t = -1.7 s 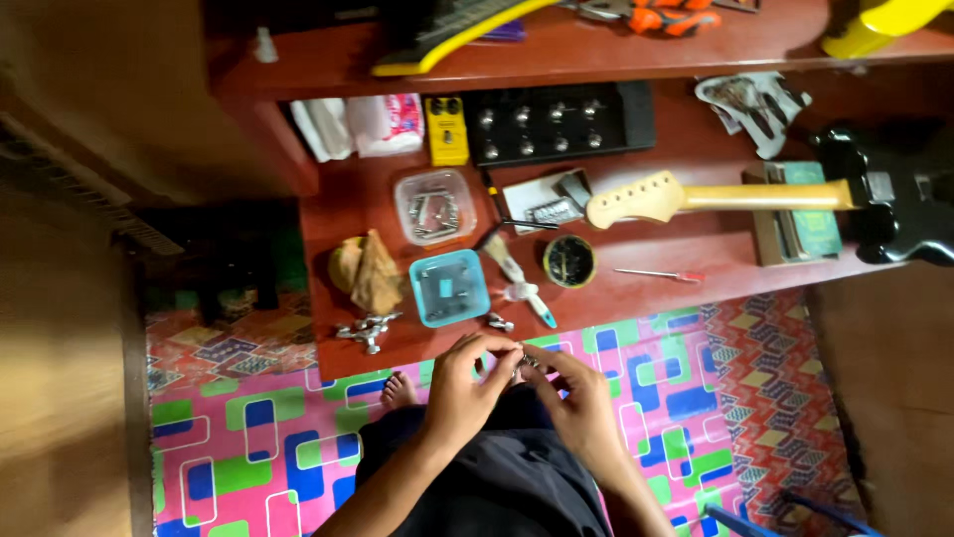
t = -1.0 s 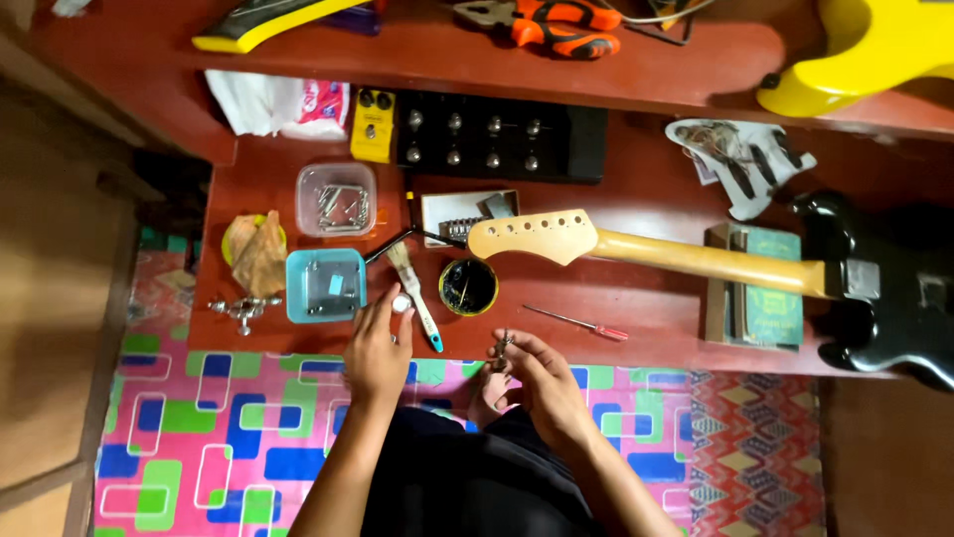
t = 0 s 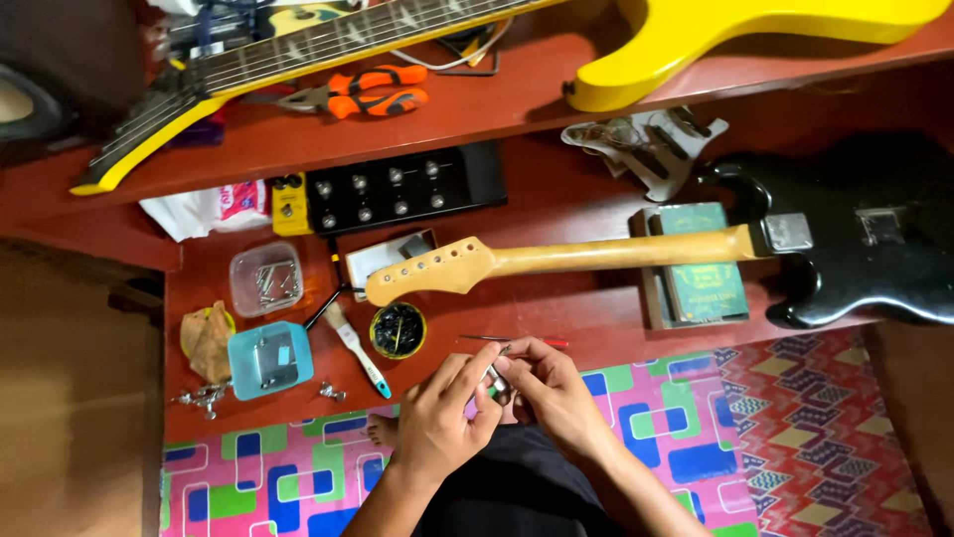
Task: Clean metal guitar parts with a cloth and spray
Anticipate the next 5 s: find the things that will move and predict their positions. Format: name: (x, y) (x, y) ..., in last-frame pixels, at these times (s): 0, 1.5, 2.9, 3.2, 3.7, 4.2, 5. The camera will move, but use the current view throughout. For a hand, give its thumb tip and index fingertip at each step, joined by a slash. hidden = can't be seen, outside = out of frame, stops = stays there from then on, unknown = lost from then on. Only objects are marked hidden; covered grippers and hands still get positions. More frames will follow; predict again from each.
small clear spray bottle with white nozzle: (489, 379) (478, 401) (259, 451) (239, 437) (259, 428) (261, 416) (260, 406)
chrome guitar tuning peg: (504, 365) (501, 375) (377, 402) (366, 401) hidden hidden hidden
chrome guitar tuning peg: (331, 392) (331, 392) (331, 392) (331, 392) (326, 392) (257, 358) (259, 356)
left hand: (477, 383)/(494, 346) (470, 409)/(486, 373) (264, 446)/(252, 423) (237, 432)/(236, 416) (267, 426)/(247, 409) (265, 416)/(254, 415) (263, 412)/(245, 405)
right hand: (501, 360)/(496, 362) (501, 375)/(499, 378) (389, 398)/(388, 399) (367, 390)/(364, 387) (323, 397)/(324, 389) (253, 361)/(257, 358) (270, 342)/(260, 339)

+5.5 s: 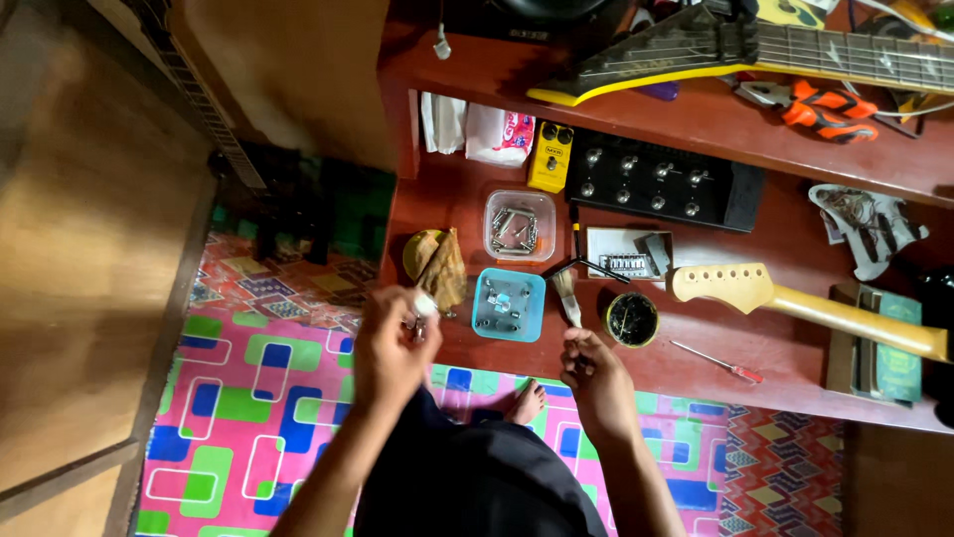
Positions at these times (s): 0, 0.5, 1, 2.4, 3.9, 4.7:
small clear spray bottle with white nozzle: (422, 309) (403, 284) (414, 285) stops
tan cleaning cloth: (441, 268) (441, 268) (441, 268) (624, 368) (726, 429) (653, 379)
chrome guitar tuning peg: (580, 362) (534, 353) (535, 336) (638, 406) hidden (654, 392)
left hand: (432, 319)/(420, 307) (412, 294)/(407, 274) (388, 243)/(385, 234) (611, 400)/(614, 362) (760, 445)/(771, 430) (644, 379)/(659, 360)
right hand: (580, 349)/(567, 335) (538, 343)/(530, 325) (546, 341)/(548, 324) (658, 422)/(676, 412) (766, 454)/(765, 437) (677, 402)/(685, 367)

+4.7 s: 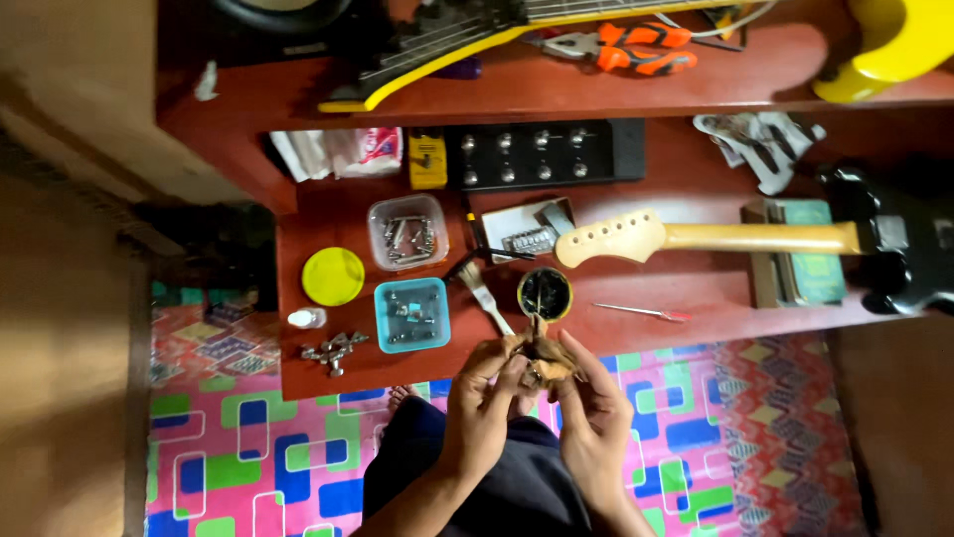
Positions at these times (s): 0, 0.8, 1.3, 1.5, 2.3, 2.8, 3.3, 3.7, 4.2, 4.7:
tan cleaning cloth: (543, 354) (598, 348) (635, 352) (629, 355) (598, 373) (551, 390) (511, 394) (530, 383) (580, 344) (571, 359)
chrome guitar tuning peg: (535, 368) hidden hidden hidden hidden hidden hidden (513, 397) (545, 374) (574, 352)
left hand: (518, 360)/(534, 335) (598, 355)/(600, 359) (637, 364)/(642, 353) (626, 366)/(614, 338) (583, 367)/(589, 362) (532, 385)/(531, 383) (485, 392)/(493, 398) (508, 399)/(512, 397) (593, 364)/(586, 354) (574, 359)/(574, 348)
right hand: (559, 373)/(563, 335) (607, 365)/(599, 342) (626, 355)/(621, 350) (628, 372)/(620, 354) (596, 386)/(600, 370) (527, 403)/(548, 386) (499, 414)/(496, 404) (520, 392)/(523, 384) (592, 353)/(583, 354) (578, 376)/(584, 369)

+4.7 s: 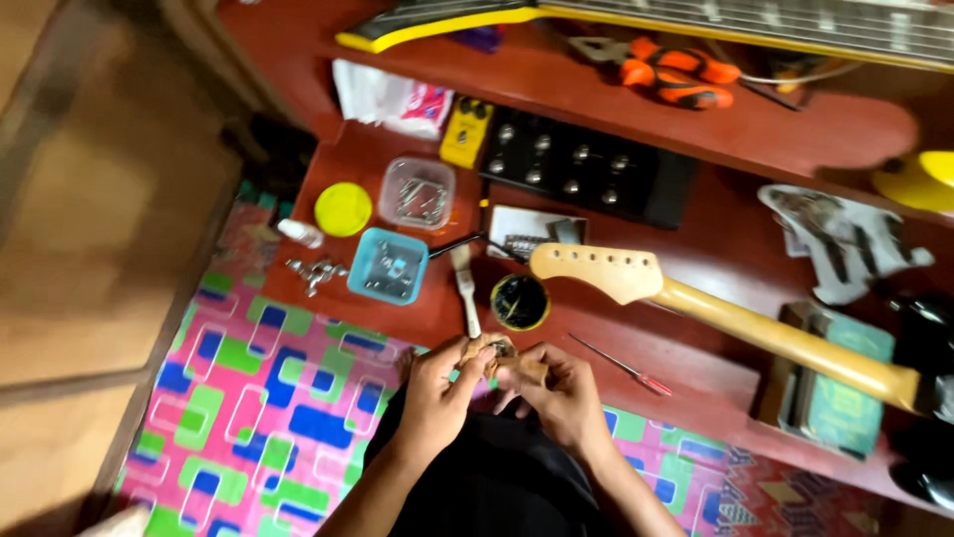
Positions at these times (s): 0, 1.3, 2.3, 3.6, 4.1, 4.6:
small clear spray bottle with white nozzle: (301, 233) (301, 233) (301, 233) (228, 226) (229, 238) (283, 285)
tan cleaning cloth: (499, 358) (430, 318) (458, 328) (446, 294) stops
chrome guitar tuning peg: (501, 351) (361, 265) hidden hidden hidden hidden
chrome guitar tuning peg: hidden hidden hidden (318, 257) (322, 257) (346, 293)
left hand: (488, 352)/(499, 345) (365, 271)/(374, 264) (352, 273)/(341, 274) (221, 223)/(235, 188) (210, 234)/(237, 208) (284, 282)/(298, 257)
right hand: (498, 377)/(509, 375) (413, 328)/(425, 337) (459, 349)/(465, 327) (337, 269)/(331, 262) (340, 271)/(341, 274) (354, 300)/(355, 290)

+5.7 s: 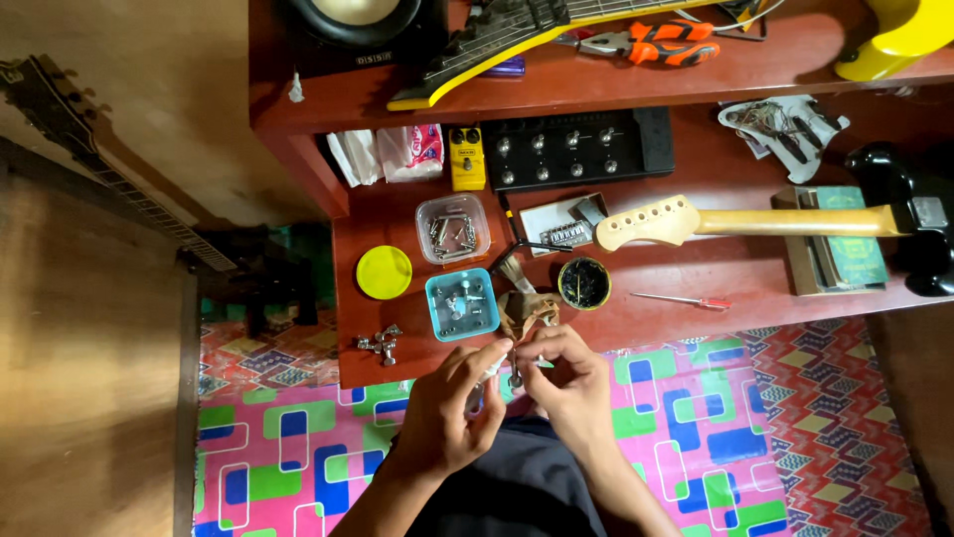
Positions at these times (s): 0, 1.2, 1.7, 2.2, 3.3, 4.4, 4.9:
small clear spray bottle with white nozzle: (484, 380) (433, 341) (349, 304) (365, 297) (376, 293) stops
tan cleaning cloth: (529, 312) (529, 312) (529, 312) (530, 315) (590, 359) (755, 340) (756, 363)
chrome guitar tuning peg: (516, 371) (494, 352) (539, 337) hidden (651, 352) (771, 326) (749, 325)
left hand: (495, 380)/(506, 344) (435, 349)/(442, 310) (356, 304)/(351, 286) (373, 299)/(367, 281) (581, 333)/(585, 336) (746, 339)/(748, 327) (761, 341)/(750, 333)
right hand: (522, 363)/(519, 356) (494, 352)/(492, 330) (542, 343)/(542, 324) (531, 336)/(535, 320) (640, 361)/(636, 330) (784, 333)/(792, 327) (760, 341)/(750, 320)

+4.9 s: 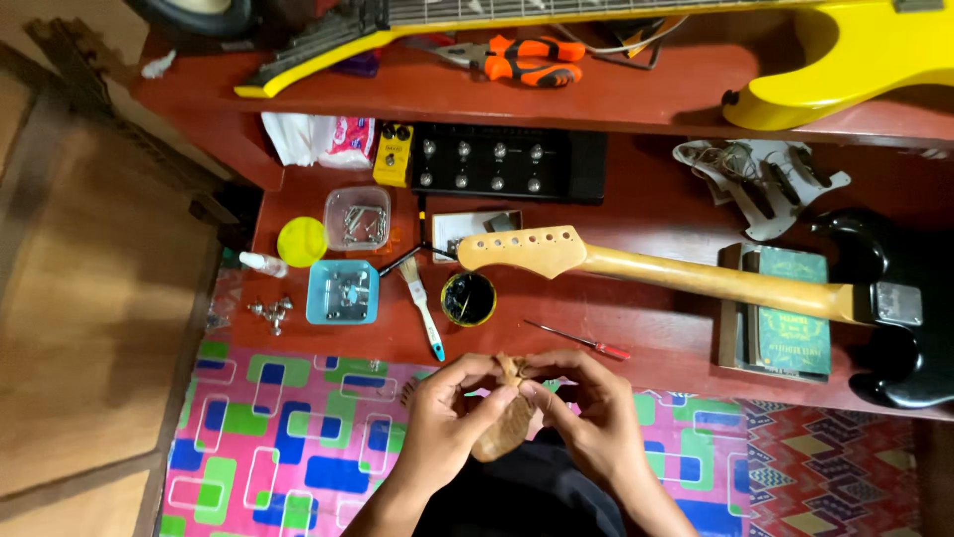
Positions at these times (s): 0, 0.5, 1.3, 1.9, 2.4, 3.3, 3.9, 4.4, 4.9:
tan cleaning cloth: (504, 410) (507, 371) (547, 397) (571, 408) (552, 398) (414, 358) (372, 365) (420, 372) (474, 386)
chrome guitar tuning peg: (519, 370) (504, 366) (532, 387) (531, 379) (531, 374) hidden hidden hidden (495, 357)
left hand: (513, 389)/(515, 379) (490, 379)/(494, 369) (536, 399)/(535, 378) (557, 398)/(560, 390) (526, 390)/(526, 378) (409, 363)/(408, 356) (404, 353)/(407, 353) (427, 381)/(448, 364) (475, 386)/(476, 403)
right hand: (523, 390)/(527, 366) (508, 389)/(525, 392) (549, 406)/(552, 387) (567, 403)/(563, 385) (541, 390)/(545, 377) (415, 351)/(429, 354) (373, 364)/(378, 332) (437, 363)/(444, 366) (497, 382)/(488, 366)

